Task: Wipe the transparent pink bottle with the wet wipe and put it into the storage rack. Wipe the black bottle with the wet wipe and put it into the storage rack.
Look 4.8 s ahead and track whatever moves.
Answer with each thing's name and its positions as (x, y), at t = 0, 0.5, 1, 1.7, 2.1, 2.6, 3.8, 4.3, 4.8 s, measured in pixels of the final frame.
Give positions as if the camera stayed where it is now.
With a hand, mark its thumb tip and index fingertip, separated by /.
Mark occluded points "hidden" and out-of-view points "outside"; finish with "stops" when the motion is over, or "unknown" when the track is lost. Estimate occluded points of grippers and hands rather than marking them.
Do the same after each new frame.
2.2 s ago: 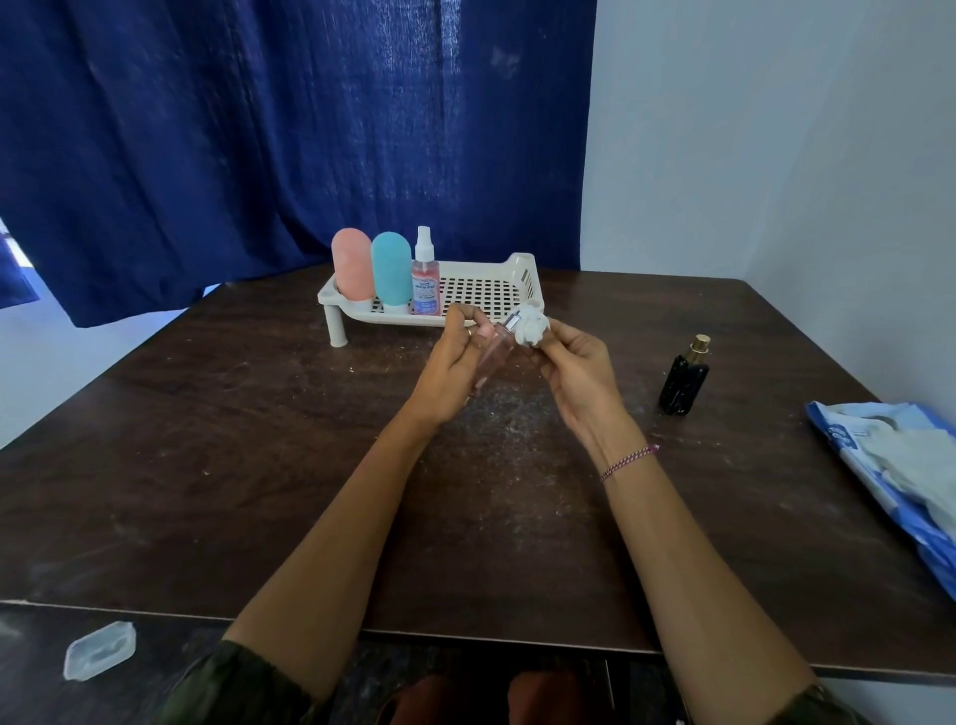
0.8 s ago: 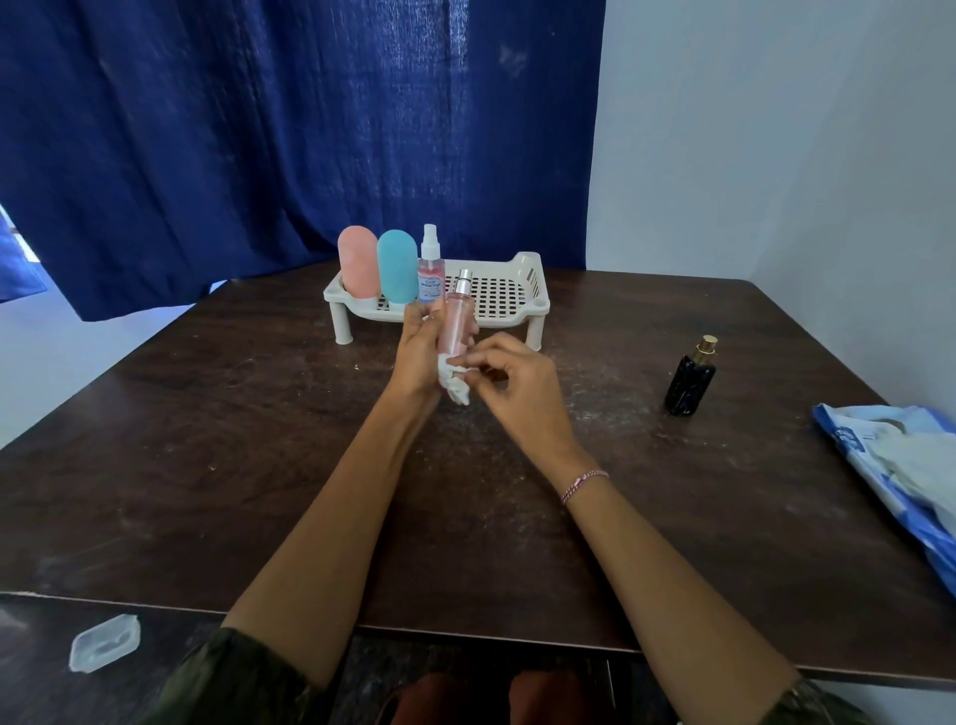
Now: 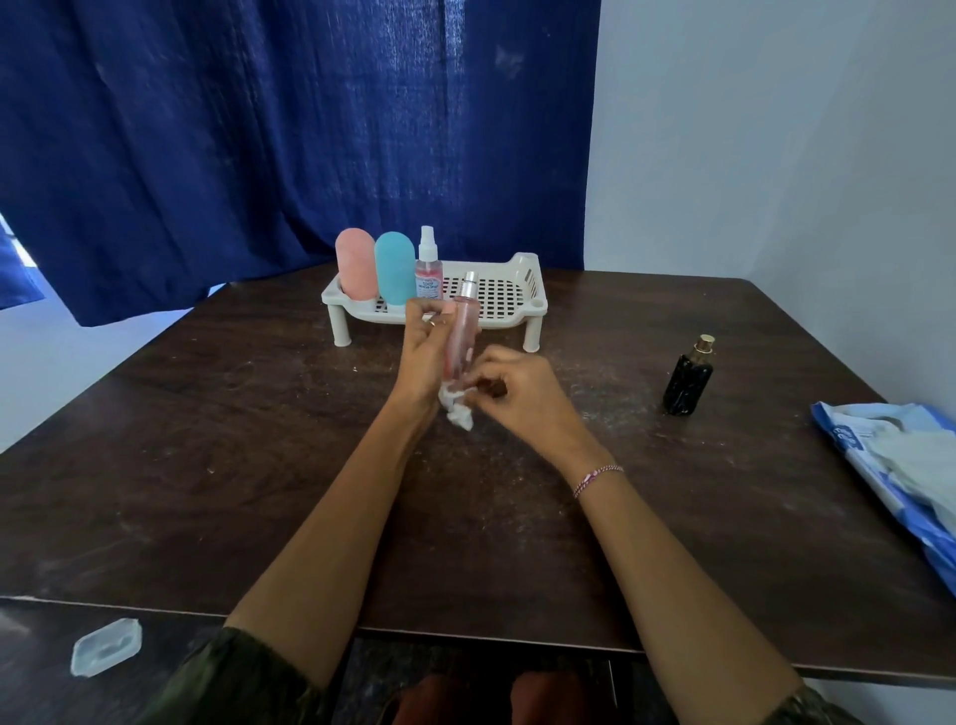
transparent pink spray bottle with silver top: (462, 332) (464, 330) (481, 311) (470, 272) (472, 275) (461, 278) stops
crumpled white wet wipe: (456, 407) (498, 409) stops
left hand: (448, 309)/(447, 304) (472, 312)/(463, 291) (488, 310)/(474, 289) (456, 280)/(453, 268) (462, 286)/(459, 278) (446, 287)/(450, 289) (544, 287)/(543, 273) (667, 374)/(659, 337) (671, 385)/(669, 356)
right hand: (464, 401)/(457, 384) (500, 379)/(502, 370) (473, 340)/(485, 325) (473, 281)/(482, 260) (478, 284)/(484, 268) (465, 291)/(474, 274) (575, 300)/(576, 259) (736, 363)/(743, 326) (709, 403)/(716, 379)

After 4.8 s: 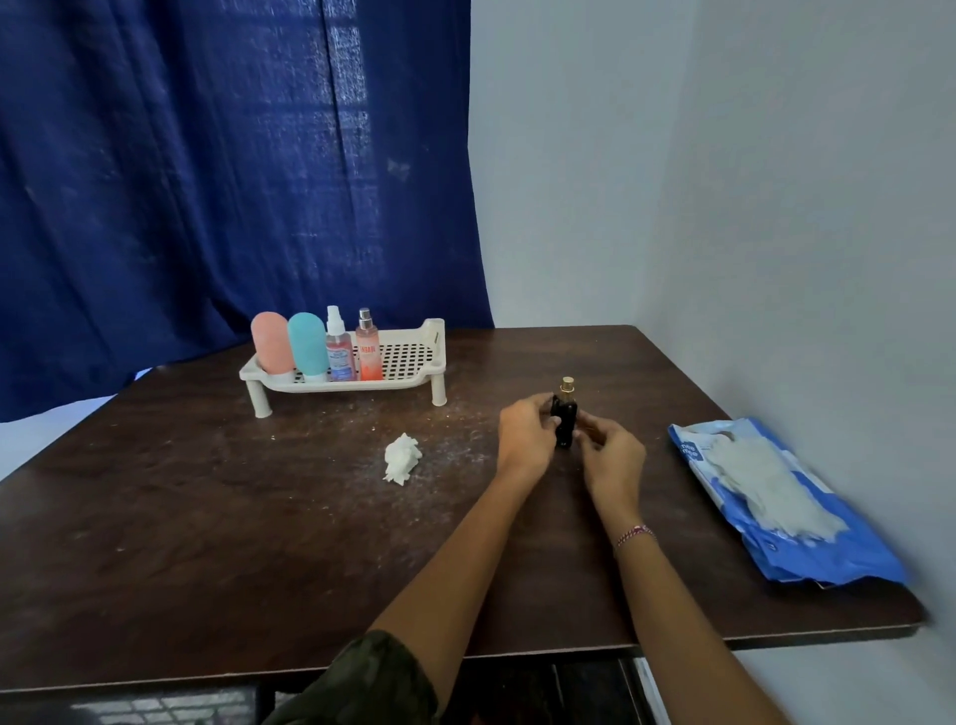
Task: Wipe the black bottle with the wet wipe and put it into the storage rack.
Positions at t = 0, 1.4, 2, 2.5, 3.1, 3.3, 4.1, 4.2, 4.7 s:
crumpled white wet wipe: (400, 457) (400, 457) (408, 464) (402, 426) (404, 408) (392, 412) (382, 430) (380, 441) (388, 454)
black bottle with gold top: (565, 417) (371, 425) (380, 431) stops
left hand: (549, 422)/(548, 398) (364, 425)/(363, 397) (374, 423)/(371, 401) (377, 424)/(366, 383) (362, 403)/(374, 375) (367, 408)/(375, 378) (370, 411)/(375, 385) stops
right hand: (580, 434)/(585, 413) (391, 436)/(382, 411) (388, 452)/(397, 426) (399, 427)/(397, 404) (403, 416)/(407, 386) (393, 417)/(391, 393) (383, 434)/(380, 414) (385, 443)/(379, 425) (390, 454)/(380, 434)

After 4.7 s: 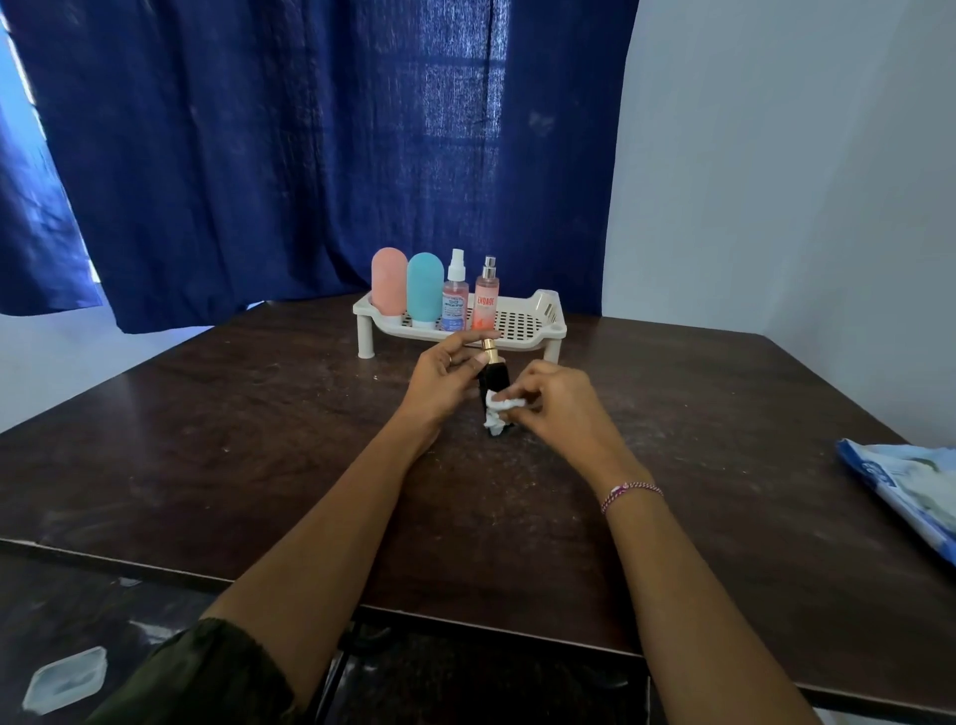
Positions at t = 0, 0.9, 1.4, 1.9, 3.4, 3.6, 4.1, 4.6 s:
crumpled white wet wipe: (499, 411) (502, 422) (519, 364) (494, 371) (508, 360) (515, 376) (520, 374) (534, 362)
black bottle with gold top: (494, 387) (498, 388) (495, 388) (477, 377) (482, 378) (481, 377) (489, 389) (499, 387)
left hand: (486, 358)/(494, 334) (493, 361)/(493, 326) (492, 351)/(516, 350) (473, 345)/(500, 344) (485, 342)/(495, 343) (477, 347)/(485, 356) (486, 356)/(491, 371) (505, 354)/(513, 371)
right hand: (506, 408)/(497, 386) (506, 422)/(497, 401) (521, 369)/(521, 342) (494, 383)/(493, 351) (499, 366)/(506, 343) (501, 374)/(512, 358) (507, 371)/(521, 360) (523, 360)/(538, 348)

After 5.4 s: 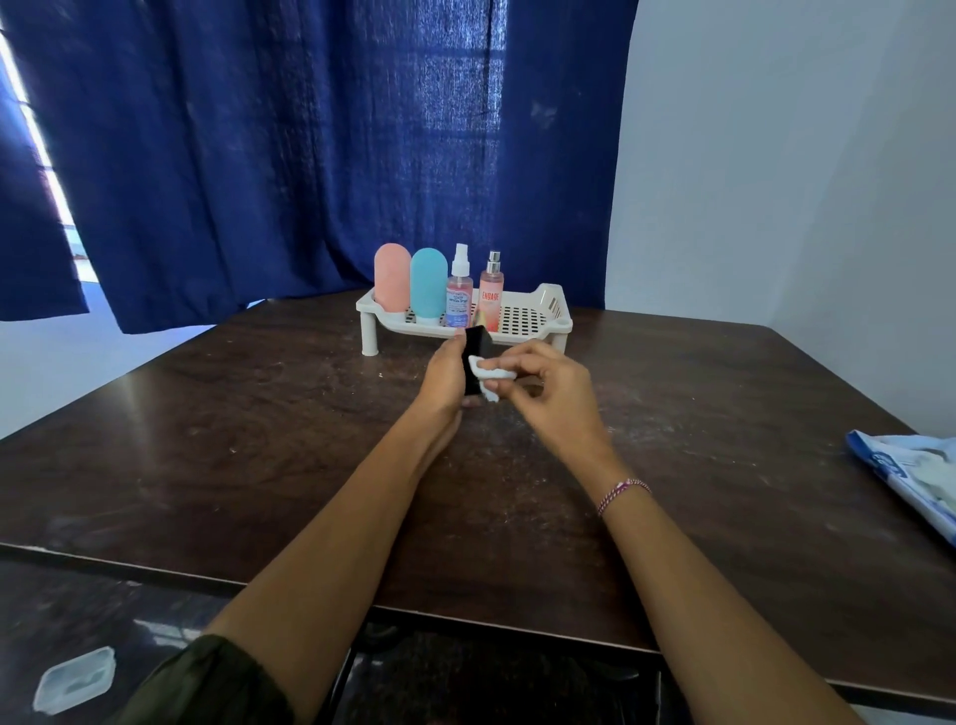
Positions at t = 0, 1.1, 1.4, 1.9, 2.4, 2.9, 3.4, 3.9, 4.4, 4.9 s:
crumpled white wet wipe: (488, 375) (487, 379) (527, 358) (548, 350) (526, 352) (493, 369) (480, 377) (529, 350) (540, 343) (506, 356)
black bottle with gold top: (474, 359) (486, 364) (499, 383) (508, 387) (496, 378) (481, 375) (483, 361) (498, 378) (498, 367) (486, 368)
left hand: (462, 332)/(490, 344) (480, 340)/(509, 356) (497, 346)/(520, 370) (517, 352)/(533, 381) (495, 337)/(519, 379) (483, 335)/(511, 376) (477, 331)/(503, 373) (506, 332)/(528, 377) (497, 327)/(519, 377) (473, 327)/(508, 375)
right hand: (490, 380)/(485, 355) (490, 380)/(489, 354) (525, 358)/(534, 337) (538, 349)/(552, 338) (519, 354)/(532, 331) (499, 371)/(500, 345) (480, 382)/(481, 355) (526, 346)/(538, 327) (536, 343)/(548, 322) (501, 365)/(503, 343)

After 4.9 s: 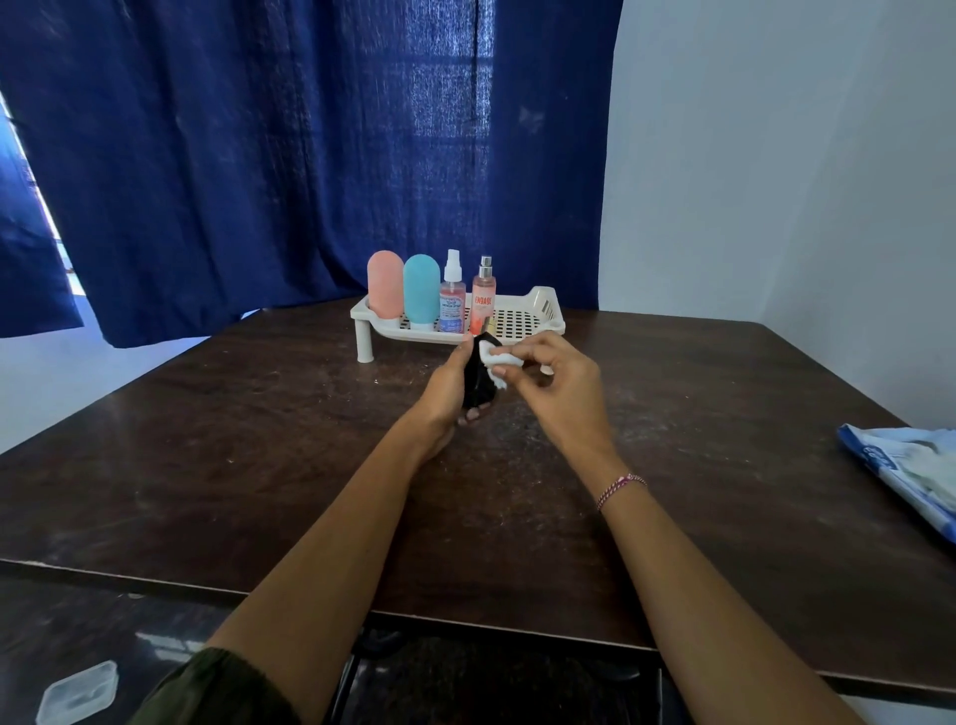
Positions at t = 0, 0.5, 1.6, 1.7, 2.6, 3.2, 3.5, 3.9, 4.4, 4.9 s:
crumpled white wet wipe: (499, 360) (537, 346) (550, 389) (540, 380) (564, 377) (539, 368) (548, 360) (534, 359) (526, 361) (550, 355)
black bottle with gold top: (480, 372) (497, 379) (521, 393) (518, 389) (529, 382) (511, 365) (508, 351) (496, 343) (493, 342) (527, 377)
left hand: (465, 332)/(501, 378) (497, 346)/(514, 363) (535, 393)/(523, 381) (534, 389)/(522, 374) (533, 379)/(525, 364) (515, 352)/(511, 342) (503, 343)/(508, 336) (483, 333)/(502, 334) (481, 329)/(502, 326) (522, 354)/(542, 349)
right hand: (494, 369)/(495, 348) (541, 346)/(542, 328) (549, 373)/(536, 377) (547, 378)/(529, 364) (572, 362)/(543, 361) (529, 382)/(538, 342) (540, 366)/(548, 337) (535, 370)/(535, 350) (528, 373)/(523, 350) (549, 358)/(548, 336)

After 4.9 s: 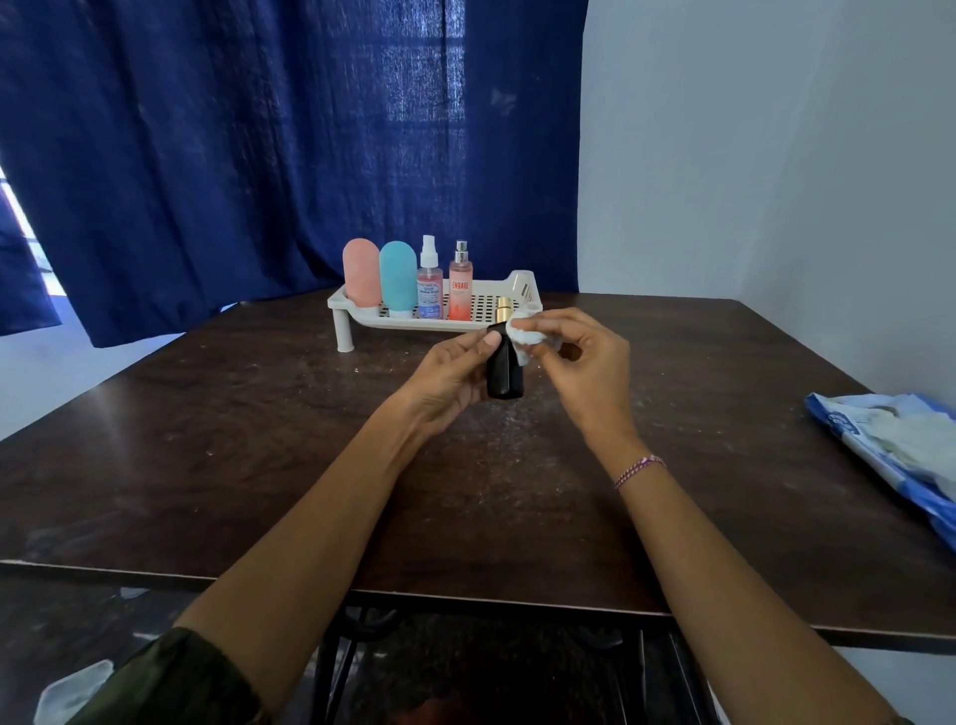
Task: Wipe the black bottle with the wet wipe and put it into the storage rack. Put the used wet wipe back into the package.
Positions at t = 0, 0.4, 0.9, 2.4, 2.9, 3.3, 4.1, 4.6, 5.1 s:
crumpled white wet wipe: (524, 336) (504, 361) (521, 352) (494, 422) stops
black bottle with gold top: (503, 359) (485, 349) (496, 352) (487, 332) (494, 278) (489, 282) (489, 293) stops
left hand: (497, 336)/(517, 331) (481, 332)/(498, 329) (486, 335)/(495, 327) (490, 328)/(471, 317) (464, 285)/(480, 274) (465, 287)/(472, 282) (485, 297)/(483, 292) (489, 299)/(481, 289) (482, 300)/(474, 286)
right hand: (523, 340)/(521, 318) (503, 365)/(497, 343) (512, 357)/(512, 335) (491, 351)/(503, 322) (508, 289)/(514, 260) (498, 294)/(502, 266) (505, 304)/(511, 285) (505, 305)/(511, 285) (513, 305)/(525, 266)

